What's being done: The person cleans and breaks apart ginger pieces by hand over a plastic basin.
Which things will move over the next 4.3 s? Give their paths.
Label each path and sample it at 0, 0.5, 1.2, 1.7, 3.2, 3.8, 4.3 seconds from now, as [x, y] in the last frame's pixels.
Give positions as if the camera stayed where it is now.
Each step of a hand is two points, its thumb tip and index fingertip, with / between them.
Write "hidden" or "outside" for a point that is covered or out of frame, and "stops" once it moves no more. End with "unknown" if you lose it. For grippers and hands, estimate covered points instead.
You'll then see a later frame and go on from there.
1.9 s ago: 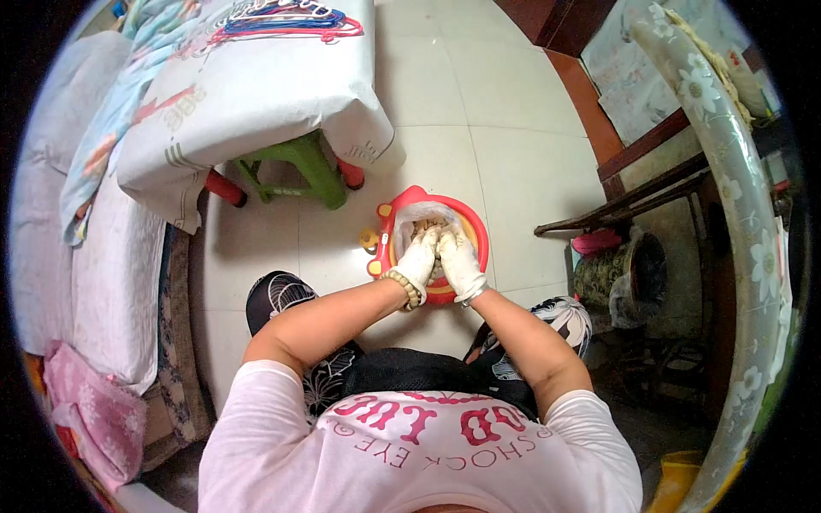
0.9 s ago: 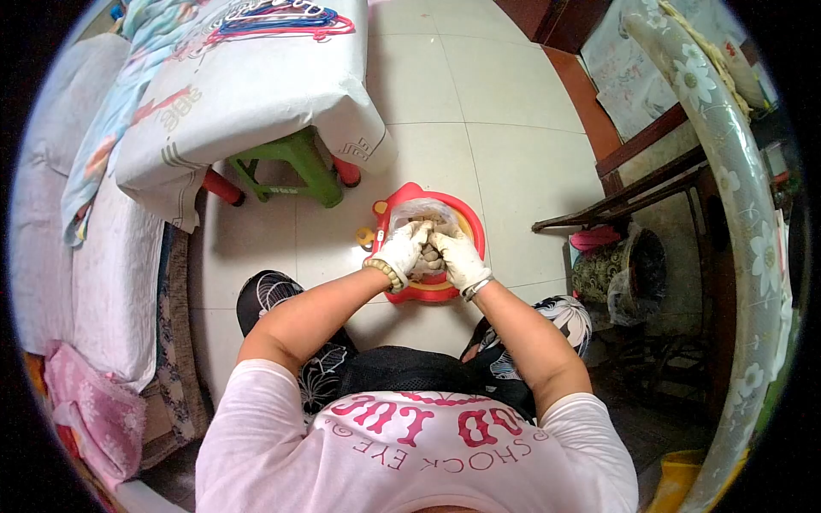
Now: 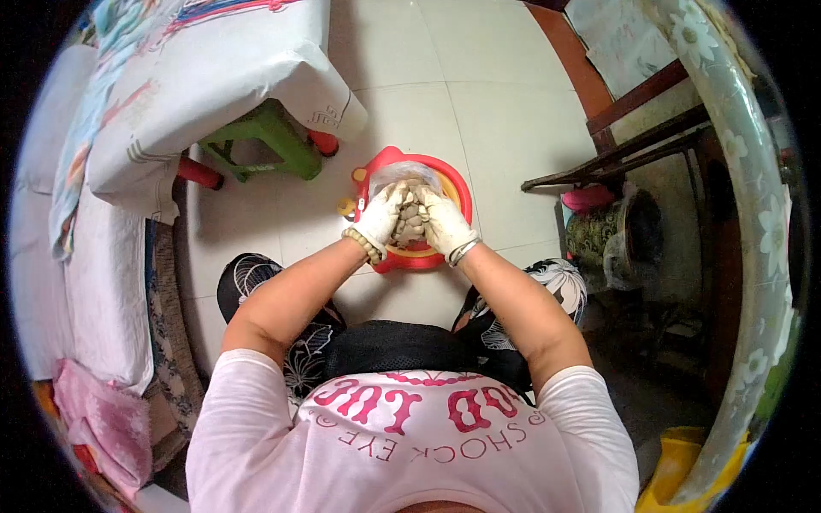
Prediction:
left hand: [405, 187]/[412, 186] [408, 197]/[415, 185] [403, 204]/[410, 190] [401, 205]/[408, 198] [395, 205]/[399, 193] [394, 199]/[391, 194] [395, 193]/[387, 188]
right hand: [420, 188]/[407, 195] [430, 179]/[412, 192] [419, 187]/[407, 192] [418, 189]/[405, 196] [403, 198]/[395, 201] [411, 199]/[404, 192] [406, 196]/[401, 196]

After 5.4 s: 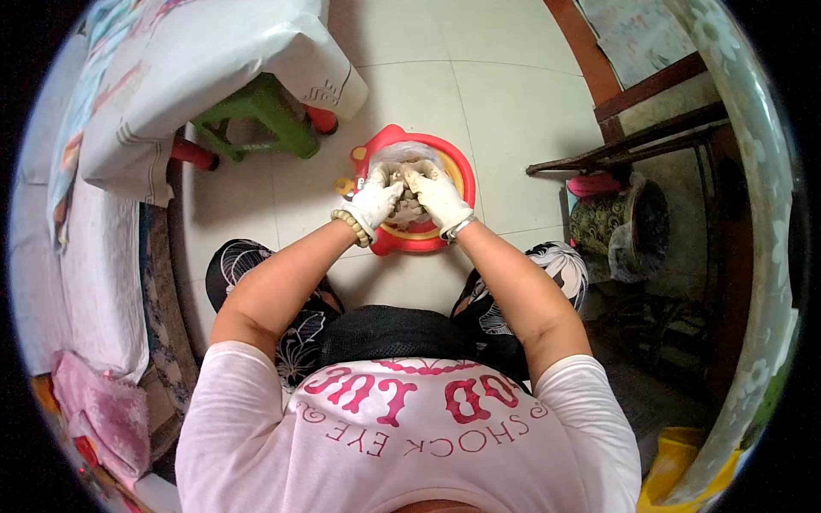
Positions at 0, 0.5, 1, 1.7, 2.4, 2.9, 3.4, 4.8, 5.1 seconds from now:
left hand: [404, 186]/[401, 166] [394, 168]/[393, 166] [403, 174]/[397, 158] [412, 164]/[407, 160] [407, 165]/[408, 163] [396, 163]/[408, 162] [397, 168]/[399, 164] [397, 163]/[401, 162] [392, 162]/[398, 165]
right hand: [402, 180]/[398, 171] [414, 166]/[409, 168] [415, 166]/[405, 169] [413, 166]/[403, 163] [420, 160]/[404, 165] [423, 156]/[407, 167] [418, 160]/[409, 166] [403, 182]/[406, 175] [405, 173]/[405, 173]

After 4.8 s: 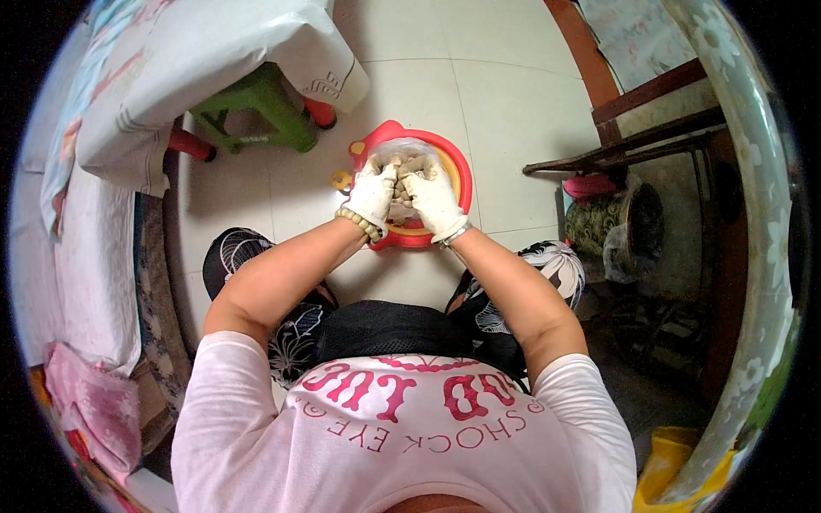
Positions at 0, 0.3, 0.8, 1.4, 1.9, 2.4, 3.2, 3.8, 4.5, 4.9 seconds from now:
left hand: [399, 156]/[402, 156] [393, 156]/[399, 159] [396, 157]/[398, 159] [387, 157]/[398, 152] [397, 165]/[396, 141] [411, 167]/[408, 158] [399, 153]/[403, 149] [399, 156]/[397, 153] [400, 158]/[410, 154] [402, 148]/[405, 153]
right hand: [404, 176]/[406, 169] [406, 166]/[406, 166] [414, 163]/[406, 162] [426, 156]/[408, 163] [421, 165]/[413, 158] [424, 163]/[415, 158] [414, 164]/[414, 158] [408, 168]/[403, 167] [402, 182]/[401, 160] [420, 154]/[411, 150]

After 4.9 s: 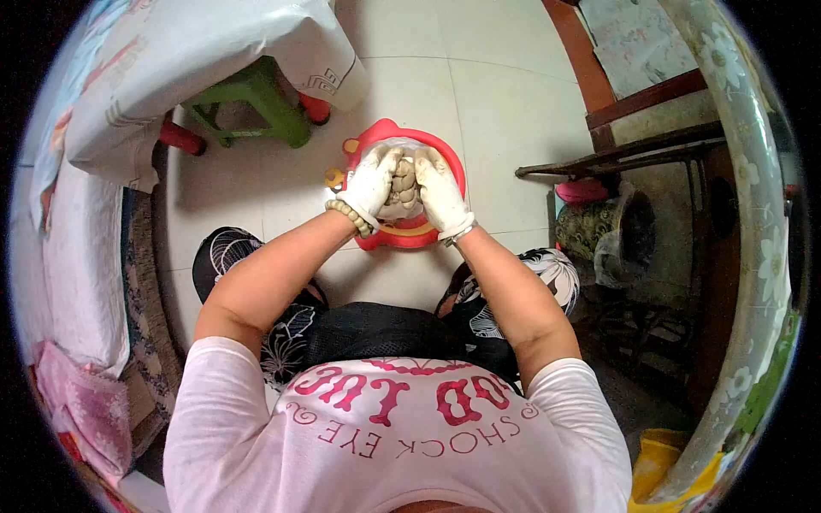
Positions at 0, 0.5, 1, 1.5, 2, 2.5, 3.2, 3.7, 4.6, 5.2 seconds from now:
left hand: [400, 149]/[402, 154] [408, 165]/[403, 165] [401, 169]/[399, 163] [397, 158]/[402, 155] [403, 161]/[398, 156] [395, 175]/[394, 157] [410, 148]/[417, 143] [406, 150]/[413, 146] [397, 159]/[400, 152] [397, 162]/[399, 153]
right hand: [418, 156]/[408, 151] [420, 157]/[411, 159] [414, 163]/[407, 158] [418, 161]/[407, 159] [407, 163]/[399, 164] [408, 166]/[399, 166] [424, 149]/[420, 164] [432, 149]/[413, 153] [429, 152]/[419, 158] [412, 159]/[400, 157]

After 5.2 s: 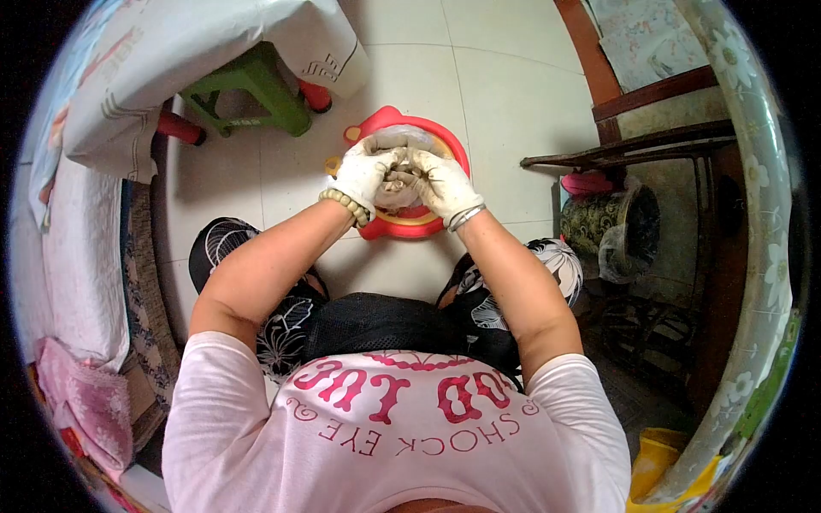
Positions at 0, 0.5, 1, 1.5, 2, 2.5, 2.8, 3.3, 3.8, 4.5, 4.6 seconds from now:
small ginger piece: hidden hidden hidden hidden hidden hidden hidden [401, 196] [424, 166] [415, 171] [416, 171]
clear plastic bag of ginger bits: [402, 173] [402, 173] [402, 173] [402, 173] [389, 161] [392, 151] [395, 144] [400, 151] [395, 145] stops
left hand: [401, 150]/[403, 141] [396, 146]/[394, 137] [386, 148]/[392, 147] [383, 155]/[390, 150] [391, 154]/[392, 148] [383, 141]/[387, 140] [388, 146]/[390, 144] [388, 154]/[391, 149] [416, 166]/[423, 163] [419, 173]/[427, 153] [419, 174]/[428, 154]
right hand: [416, 148]/[404, 145] [411, 153]/[399, 148] [432, 134]/[416, 136] [447, 144]/[430, 148] [403, 195]/[397, 193] [414, 194]/[422, 187] [391, 202]/[398, 187] [400, 199]/[407, 201] [440, 153]/[417, 166] [426, 156]/[414, 162] [425, 160]/[412, 163]

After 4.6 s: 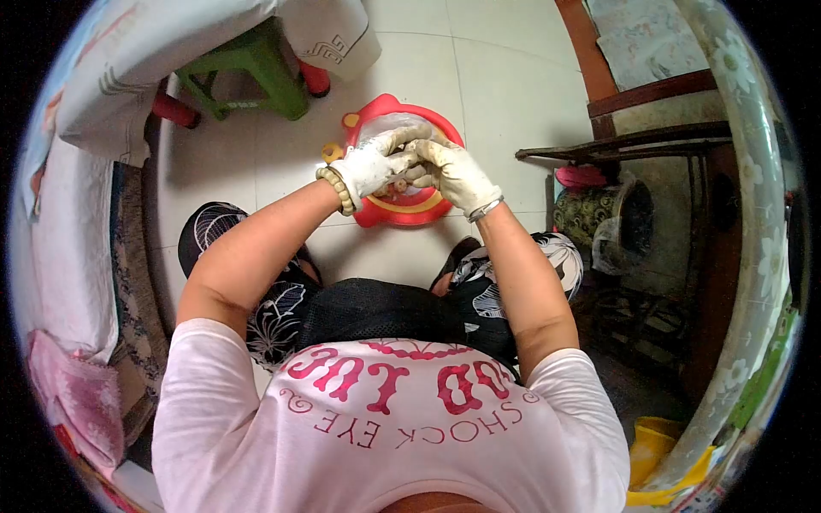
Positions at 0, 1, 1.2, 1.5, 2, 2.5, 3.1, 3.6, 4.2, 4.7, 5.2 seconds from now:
small ginger piece: [413, 155] [412, 150] [414, 150] [422, 155] [414, 150] [401, 147] [406, 142] [407, 141] [401, 136] [398, 139] [403, 150]
left hand: [417, 158]/[426, 139] [414, 149]/[424, 132] [417, 155]/[427, 133] [426, 167]/[436, 139] [414, 146]/[418, 129] [407, 151]/[416, 146] [405, 151]/[397, 136] [402, 147]/[402, 138] [396, 129]/[398, 133] [394, 130]/[405, 133] [403, 140]/[416, 145]
right hand: [423, 143]/[409, 147] [425, 139]/[408, 141] [421, 141]/[410, 144] [423, 144]/[414, 140] [422, 136]/[410, 138] [406, 146]/[405, 152] [407, 146]/[401, 144] [418, 143]/[404, 153] [415, 137]/[398, 147] [403, 143]/[394, 149] [395, 159]/[394, 147]

